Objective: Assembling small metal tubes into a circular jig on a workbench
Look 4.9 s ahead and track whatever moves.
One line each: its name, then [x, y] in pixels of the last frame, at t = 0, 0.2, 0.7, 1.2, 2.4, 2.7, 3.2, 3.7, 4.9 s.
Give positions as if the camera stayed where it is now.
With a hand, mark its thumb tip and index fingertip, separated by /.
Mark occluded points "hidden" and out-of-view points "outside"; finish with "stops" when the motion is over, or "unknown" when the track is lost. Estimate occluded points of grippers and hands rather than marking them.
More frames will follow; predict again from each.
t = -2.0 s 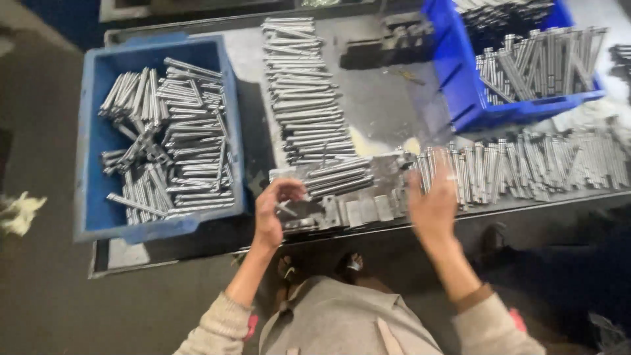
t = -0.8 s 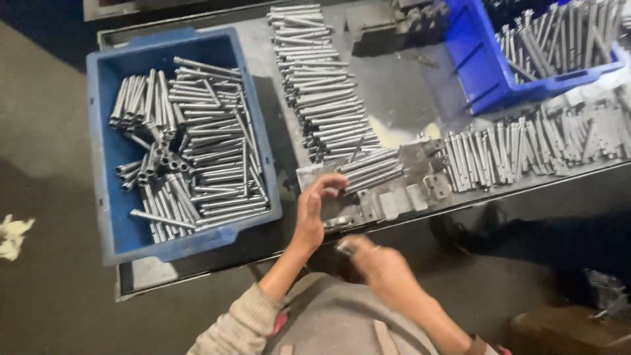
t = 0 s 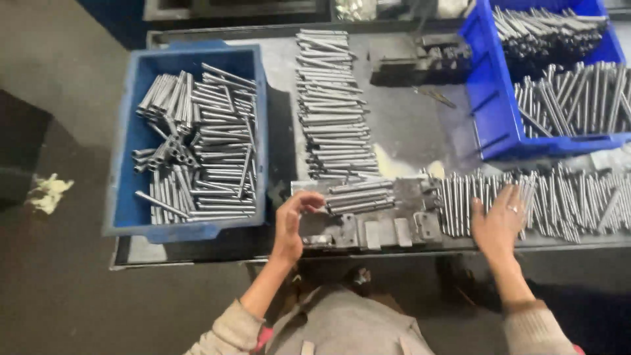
bundle of steel tubes: hidden hidden [230, 101] [217, 109] [271, 166] [288, 195] [296, 209] [302, 211] [242, 234]
steel tube: hidden hidden hidden hidden hidden hidden [326, 216] [333, 221] [302, 246]
left hand: [291, 214]/[324, 204] [277, 236]/[307, 226] [162, 267]/[192, 256] [161, 212]/[176, 206] [309, 198]/[257, 142] [315, 219]/[285, 177] [317, 220]/[303, 189] [321, 227]/[311, 188] [238, 231]/[253, 203]
right hand: [478, 200]/[511, 185] [392, 181]/[404, 141] [221, 147]/[212, 81] [217, 145]/[205, 91] [260, 187]/[267, 155] [275, 207]/[282, 183] [323, 236]/[315, 200] [330, 230]/[325, 206] [296, 254]/[289, 238]

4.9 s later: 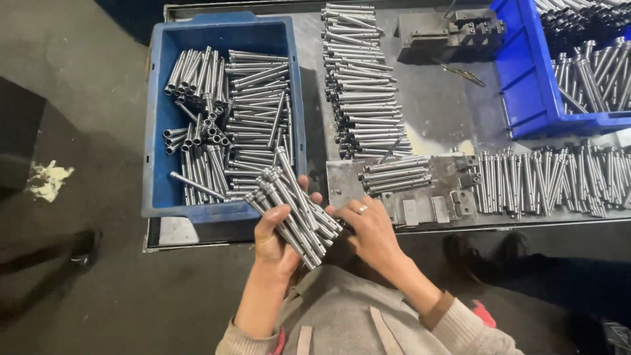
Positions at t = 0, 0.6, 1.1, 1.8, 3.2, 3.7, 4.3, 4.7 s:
bundle of steel tubes: [294, 212] [283, 238] [292, 248] [291, 252] [323, 249] [313, 259] [297, 257] [336, 260]
steel tube: [347, 225] [364, 271] [359, 262] [356, 256] hidden hidden hidden hidden
steel tube: hidden hidden hidden hidden hidden [368, 252] [396, 243] [421, 206]
left hand: [293, 209]/[301, 182] [272, 232]/[285, 198] [284, 244]/[301, 207] [281, 247]/[296, 214] [338, 238]/[335, 231] [321, 251]/[325, 228] [301, 256]/[312, 224] [339, 253]/[353, 233]
right hand: [341, 232]/[334, 217] [356, 242]/[346, 256] [354, 227]/[348, 242] [353, 238]/[353, 263] [368, 215]/[368, 185] [365, 240]/[355, 261] [391, 248]/[383, 236] [402, 207]/[402, 208]

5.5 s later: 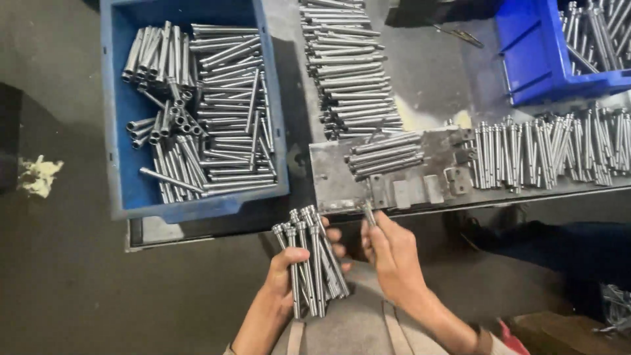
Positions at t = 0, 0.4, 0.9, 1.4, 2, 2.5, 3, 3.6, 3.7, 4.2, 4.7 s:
bundle of steel tubes: [310, 261] [280, 262] [301, 249] [363, 244] [352, 252] [348, 247] [336, 247] [333, 250] [331, 249] [331, 246] [326, 245]
steel tube: [375, 229] [349, 247] [426, 195] [421, 208] [417, 203] [420, 202] [416, 201] stops
left hand: [308, 252]/[327, 223] [284, 253]/[300, 224] [305, 243]/[316, 213] [371, 235]/[369, 209] [358, 240]/[355, 215] [355, 235]/[355, 210] [342, 234]/[340, 210] [339, 238]/[337, 212] [337, 238]/[335, 211] [337, 235]/[335, 210] [333, 236]/[330, 209]
right hand: [375, 226]/[363, 241] [348, 221]/[342, 242] [405, 193]/[404, 186] [397, 212]/[399, 209] [398, 206]/[401, 204] [396, 207]/[399, 205] [398, 211]/[396, 204] [387, 214]/[388, 178] [387, 213]/[388, 176] [384, 212]/[392, 181] [391, 212]/[399, 178]

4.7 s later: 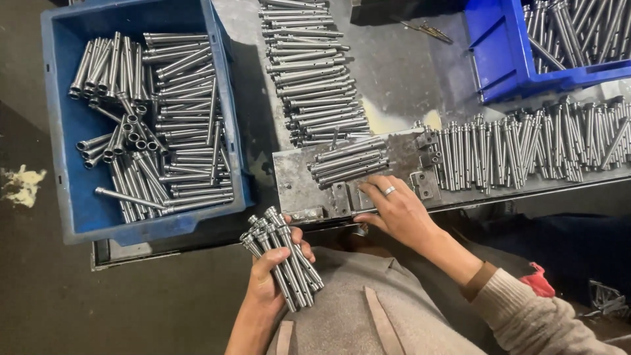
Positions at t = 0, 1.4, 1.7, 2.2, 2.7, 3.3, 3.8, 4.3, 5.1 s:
bundle of steel tubes: [282, 259] [289, 263] [290, 264] [291, 268] [278, 260] [244, 272] [242, 226] [275, 177] [273, 179]
steel tube: [377, 207] [383, 209] [385, 207] [389, 220] hidden hidden hidden hidden hidden
steel tube: hidden hidden hidden hidden hidden [308, 244] [328, 248] [379, 197] hidden
left hand: [288, 250]/[288, 221] [292, 258]/[292, 223] [293, 257]/[294, 224] [294, 261]/[295, 227] [296, 247]/[271, 244] [266, 267]/[262, 239] [269, 222]/[252, 202] [305, 176]/[286, 162] [303, 188]/[288, 167]
right hand: [354, 219]/[361, 184] [362, 214]/[361, 209] [360, 214]/[363, 212] [364, 233]/[363, 230] [324, 205]/[318, 195] [304, 224]/[300, 246] [324, 247]/[319, 243] [355, 201]/[357, 192] [315, 185]/[313, 182]

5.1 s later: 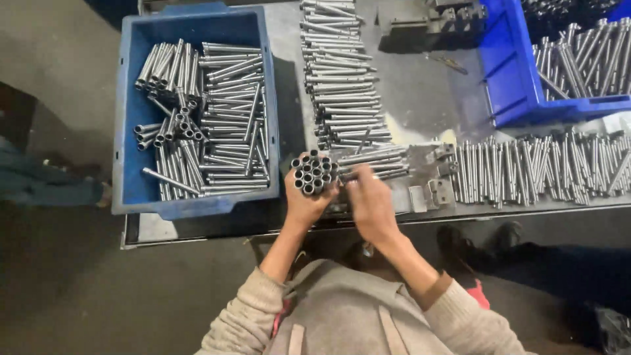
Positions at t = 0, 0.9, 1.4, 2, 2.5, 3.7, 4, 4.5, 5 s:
bundle of steel tubes: [314, 174] [311, 170] [315, 172] [324, 177] [309, 167] [327, 177] [324, 177] [313, 170] [320, 168]
steel tube: [346, 177] [356, 236] [408, 211] hidden hidden hidden hidden hidden hidden
steel tube: hidden hidden hidden [357, 175] [336, 252] [408, 225] [490, 165] hidden hidden
steel tube: hidden hidden hidden hidden hidden hidden hidden [340, 234] [324, 248]
left hand: [340, 184]/[328, 165] [337, 178]/[317, 156] [343, 174]/[326, 159] [352, 181]/[344, 171] [337, 172]/[329, 162] [351, 184]/[345, 169] [351, 186]/[345, 170] [339, 175]/[333, 163] [346, 180]/[340, 163]
right hand: [350, 184]/[348, 181] [352, 235]/[346, 235] [385, 211]/[386, 205] [354, 189]/[361, 172] [334, 226]/[322, 241] [388, 223]/[392, 221] [482, 165]/[496, 149] [337, 223]/[331, 240] [322, 249]/[315, 241]

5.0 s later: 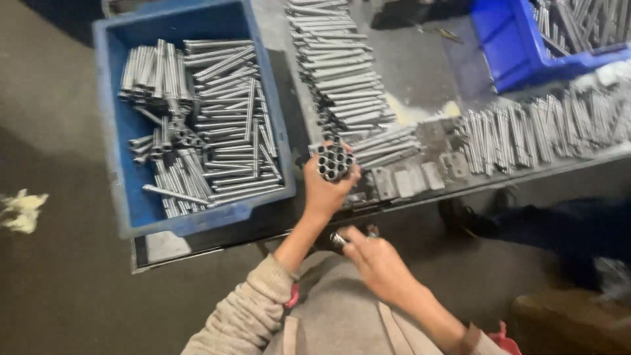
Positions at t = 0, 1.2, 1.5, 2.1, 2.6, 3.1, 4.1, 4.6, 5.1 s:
steel tube: hidden [402, 175] [356, 246] [357, 242] [419, 184] [417, 178] hidden hidden hidden
steel tube: hidden hidden hidden hidden hidden hidden [358, 241] [343, 239] [421, 189]
left hand: [361, 171]/[354, 154] [357, 171]/[341, 162] [354, 175]/[343, 164] [354, 175]/[342, 160] [361, 173]/[351, 160] [356, 167]/[347, 163] [353, 166]/[344, 165] [348, 167]/[342, 164] [359, 165]/[353, 167]
right hand: [347, 245]/[337, 237] [391, 175]/[383, 188] [350, 215]/[341, 231] [352, 216]/[342, 230] [396, 184]/[393, 181] [393, 186]/[397, 183] [351, 212]/[345, 230] [344, 254]/[345, 257] [396, 198]/[398, 195]

